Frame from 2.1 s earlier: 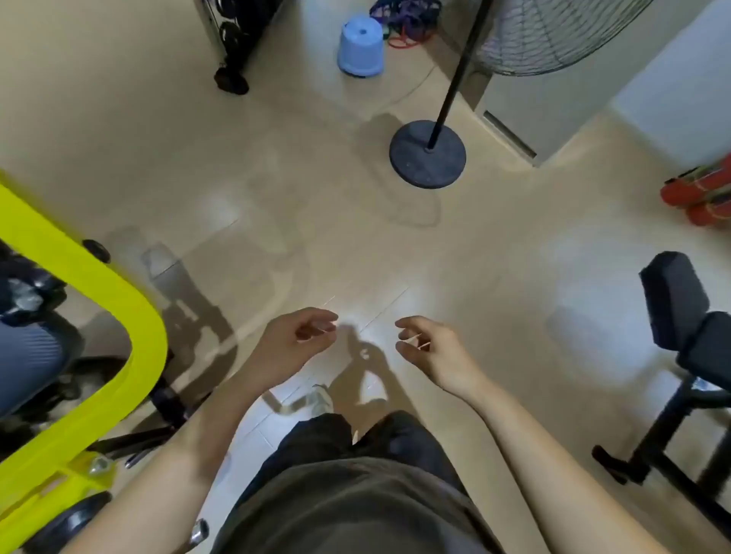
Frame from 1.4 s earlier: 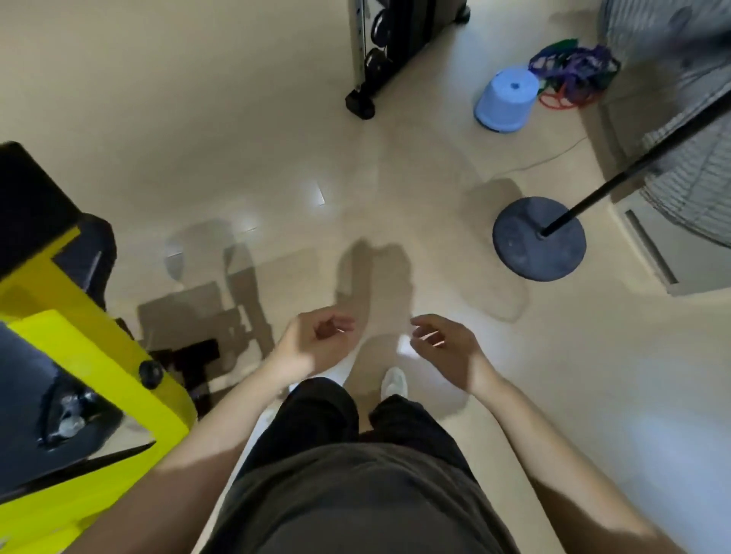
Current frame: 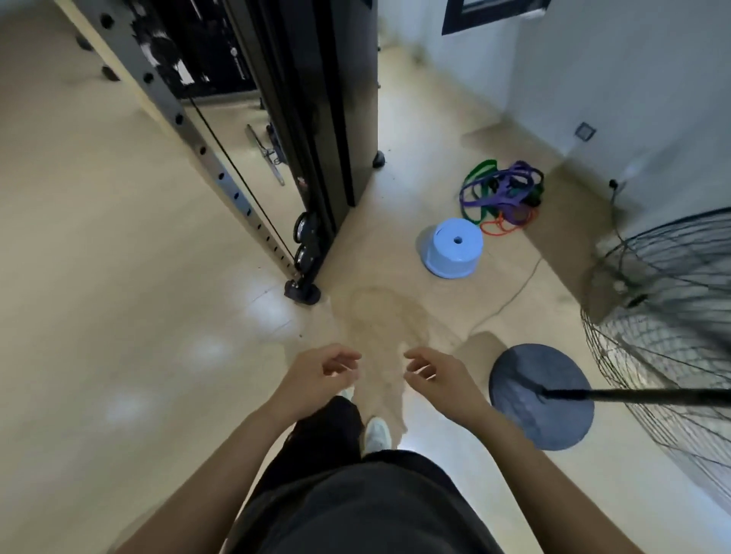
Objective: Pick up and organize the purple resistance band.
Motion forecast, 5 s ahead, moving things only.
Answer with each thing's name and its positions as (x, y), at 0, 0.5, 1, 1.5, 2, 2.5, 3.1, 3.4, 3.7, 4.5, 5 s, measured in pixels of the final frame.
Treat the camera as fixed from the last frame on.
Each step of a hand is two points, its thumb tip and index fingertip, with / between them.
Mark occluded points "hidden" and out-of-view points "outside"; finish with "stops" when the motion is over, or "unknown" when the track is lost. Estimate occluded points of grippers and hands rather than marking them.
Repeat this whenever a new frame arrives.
purple resistance band: (508, 192) (508, 192) (508, 192) (508, 192) (508, 192) (508, 192) (501, 193) (505, 182) (515, 163) (541, 124) (537, 130)
left hand: (353, 376)/(359, 361) (369, 203)/(375, 196) (433, 111)/(438, 108) (490, 60)/(499, 56) (569, 36)/(576, 39) (566, 114)/(572, 112) (493, 180)/(491, 179) (496, 172)/(495, 175) (522, 145)/(518, 146) (575, 78)/(573, 82) (572, 78)/(573, 78)
right hand: (407, 376)/(404, 361) (430, 217)/(429, 208) (494, 138)/(495, 135) (563, 78)/(565, 79) (631, 69)/(635, 66) (579, 139)/(578, 140) (522, 195)/(525, 197) (527, 183)/(528, 181) (540, 153)/(546, 152) (577, 115)/(587, 109) (557, 110)/(563, 106)

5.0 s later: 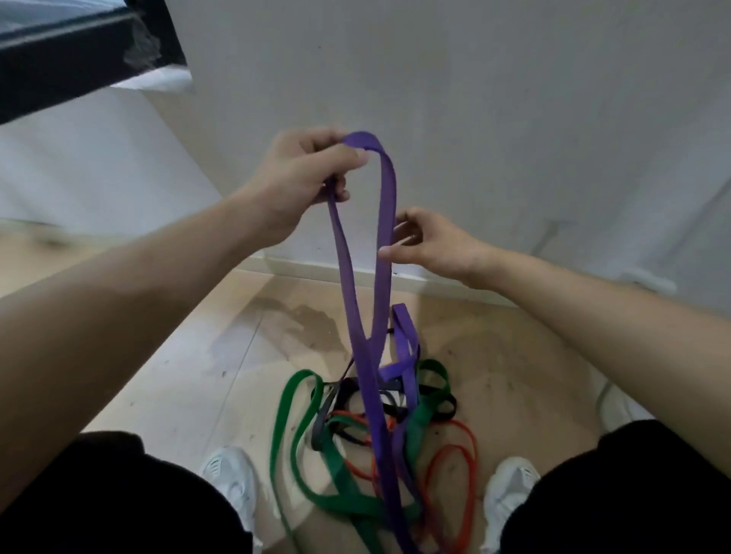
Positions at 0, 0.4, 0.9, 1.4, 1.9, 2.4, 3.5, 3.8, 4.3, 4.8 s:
purple resistance band: (368, 348) (331, 368) (307, 337) (347, 274) (348, 233) (408, 285) (368, 290) (363, 296) (393, 278) (380, 253)
left hand: (366, 159)/(368, 158) (298, 154)/(298, 163) (316, 165)/(312, 180) (269, 48)/(281, 72) (299, 289)/(314, 283) (455, 254)/(447, 225) (420, 192)/(417, 183) (429, 218)/(425, 205) (426, 234)/(417, 215) (412, 219)/(424, 192)
right hand: (377, 253)/(383, 233) (405, 230)/(404, 243) (386, 269)/(386, 258) (344, 271)/(342, 275) (401, 183)/(414, 177) (462, 127)/(465, 124) (493, 219)/(492, 188) (421, 230)/(419, 187) (490, 103)/(491, 94) (600, 87)/(582, 104)

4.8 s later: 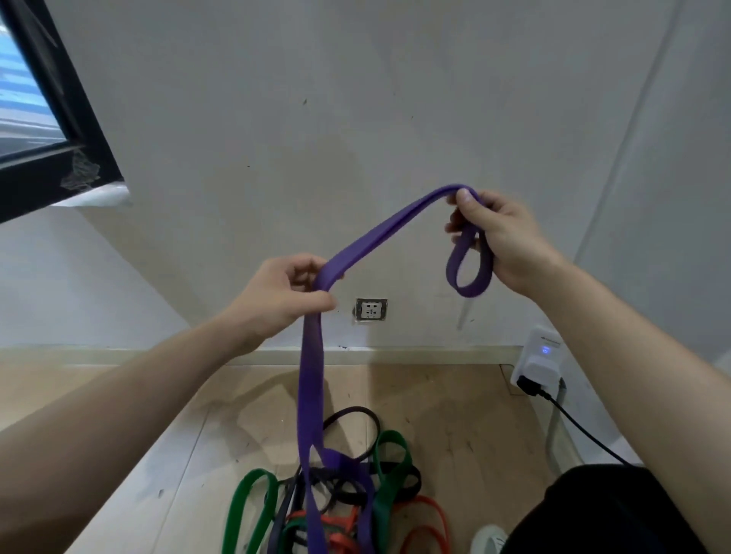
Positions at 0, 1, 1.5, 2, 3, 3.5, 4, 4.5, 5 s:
purple resistance band: (313, 337) (320, 367) (323, 357) (347, 321) (310, 348) (325, 375) (324, 340) (335, 228) (315, 339)
left hand: (334, 305)/(341, 282) (332, 267)/(340, 256) (352, 296)/(347, 264) (371, 336)/(363, 319) (325, 287)/(332, 266) (340, 265)/(343, 242) (339, 310)/(341, 286) (324, 268)/(324, 250) (338, 265)/(337, 242)
right hand: (458, 195)/(450, 206) (328, 261)/(329, 255) (351, 270)/(354, 262) (397, 190)/(400, 187) (435, 310)/(430, 303) (345, 287)/(341, 275) (358, 231)/(359, 228) (418, 212)/(409, 219) (341, 300)/(334, 273)

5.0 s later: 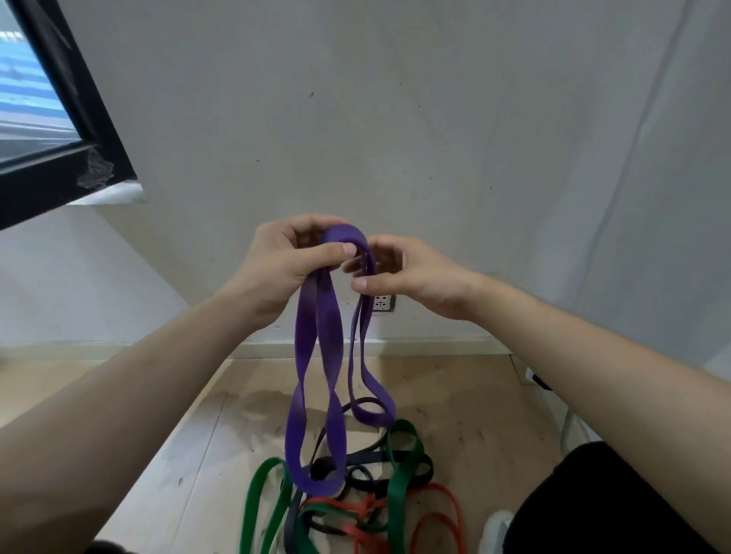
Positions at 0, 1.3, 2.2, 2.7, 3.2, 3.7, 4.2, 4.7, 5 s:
purple resistance band: (329, 326) (351, 244) (357, 285) (367, 242) (379, 252) (376, 291) (368, 360) (386, 368) (362, 380)
left hand: (351, 253)/(349, 230) (345, 258)/(332, 232) (368, 305)/(363, 276) (363, 304)/(360, 287) (333, 257)/(340, 265) (327, 272)/(330, 288) (334, 289)/(333, 291) (340, 305)/(333, 297) (325, 312)/(326, 325)
right hand: (354, 287)/(346, 262) (395, 302)/(388, 291) (370, 242)/(358, 235) (422, 218)/(400, 208) (432, 257)/(411, 247) (400, 322)/(392, 305) (342, 318)/(333, 298) (368, 317)/(354, 298) (362, 329)/(355, 305)

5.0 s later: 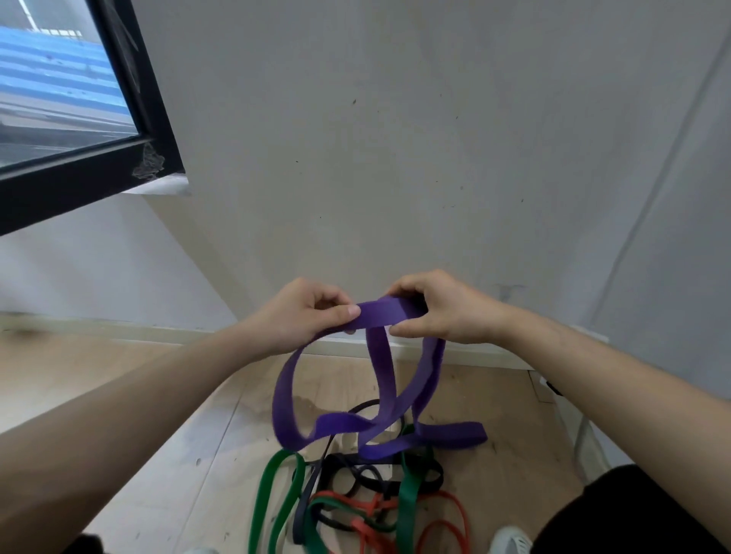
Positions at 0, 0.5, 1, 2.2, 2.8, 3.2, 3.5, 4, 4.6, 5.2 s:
purple resistance band: (386, 377) (403, 361) (414, 368) (405, 317) (396, 317) (395, 316) (400, 283) (417, 377) (387, 375) (389, 294)
left hand: (355, 309)/(355, 321) (376, 345)/(370, 307) (368, 309)/(361, 282) (347, 306)/(346, 292) (316, 278)/(328, 272) (319, 284)/(330, 289) (322, 292)/(324, 277) (335, 303)/(341, 288) (382, 303)/(382, 285) (301, 262)/(300, 247)
right hand: (389, 328)/(383, 305) (383, 309)/(372, 291) (411, 337)/(402, 321) (428, 268)/(430, 267) (434, 279)/(435, 281) (441, 281)/(441, 287) (434, 293)/(434, 290) (415, 306)/(410, 292) (387, 336)/(387, 315) (392, 320)/(391, 301)

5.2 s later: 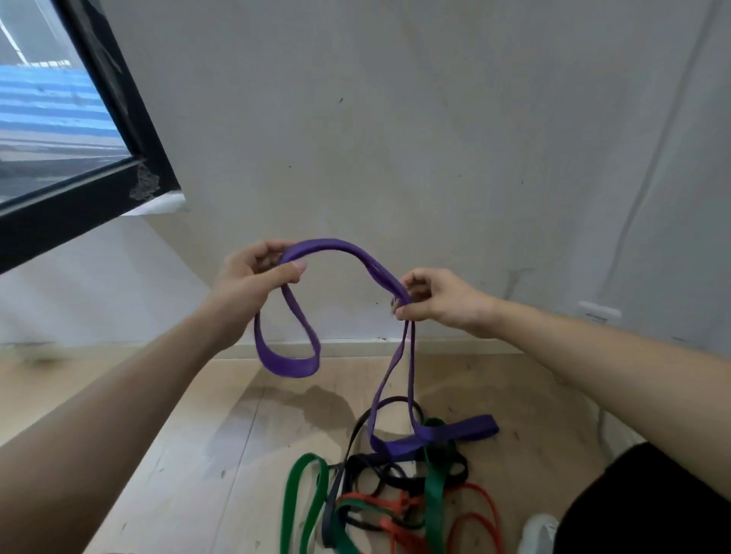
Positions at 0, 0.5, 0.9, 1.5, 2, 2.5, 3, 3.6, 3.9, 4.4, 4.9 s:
purple resistance band: (394, 291) (398, 354) (377, 344) (384, 217) (400, 329) (406, 338) (386, 337) (386, 305) (388, 289) (368, 338) (362, 343)
left hand: (302, 268)/(300, 253) (381, 289)/(379, 274) (398, 271)/(393, 262) (340, 255)/(342, 251) (386, 280)/(386, 259) (387, 264)/(387, 249) (377, 262)/(384, 246) (420, 321)/(409, 298) (405, 311)/(393, 288) (394, 302)/(390, 282) (388, 317)/(388, 290)
right hand: (400, 317)/(397, 298) (386, 263)/(385, 231) (392, 319)/(384, 291) (421, 250)/(417, 227) (395, 237)/(390, 209) (394, 302)/(381, 271) (389, 261)/(367, 227) (414, 209)/(404, 190) (464, 191)/(454, 177) (460, 293)/(446, 264) (392, 305)/(396, 290)

